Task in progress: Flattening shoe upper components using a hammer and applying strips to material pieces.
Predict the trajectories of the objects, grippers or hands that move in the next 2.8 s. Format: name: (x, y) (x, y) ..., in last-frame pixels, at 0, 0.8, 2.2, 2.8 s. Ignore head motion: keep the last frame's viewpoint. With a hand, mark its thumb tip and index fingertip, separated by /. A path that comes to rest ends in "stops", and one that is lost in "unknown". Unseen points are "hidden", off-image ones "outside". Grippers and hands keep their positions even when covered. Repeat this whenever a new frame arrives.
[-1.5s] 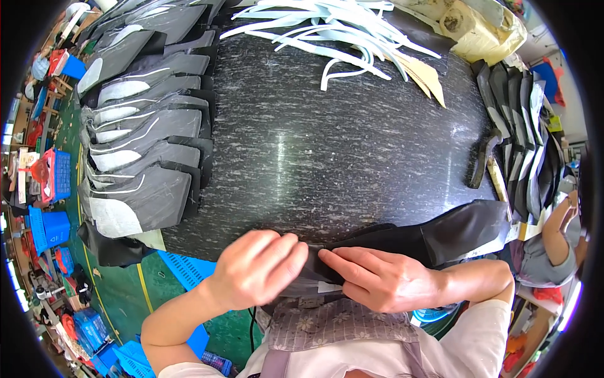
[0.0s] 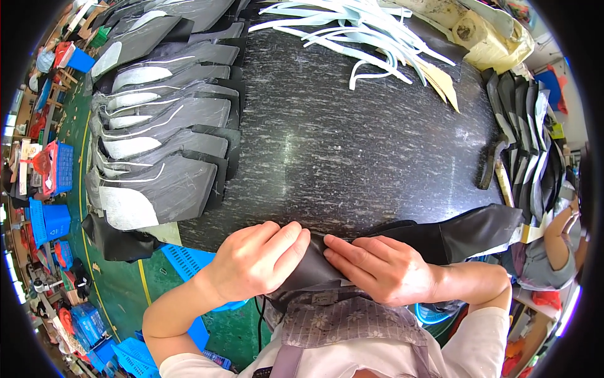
black leather shoe upper: (415, 242) (408, 244) (420, 218) (412, 227)
left hand: (286, 256)/(301, 233) (283, 255)/(301, 235) (311, 268)/(311, 263) (298, 271)/(304, 243)
right hand: (359, 276)/(335, 248) (349, 267)/(323, 249) (375, 253)/(350, 235) (349, 270)/(324, 254)

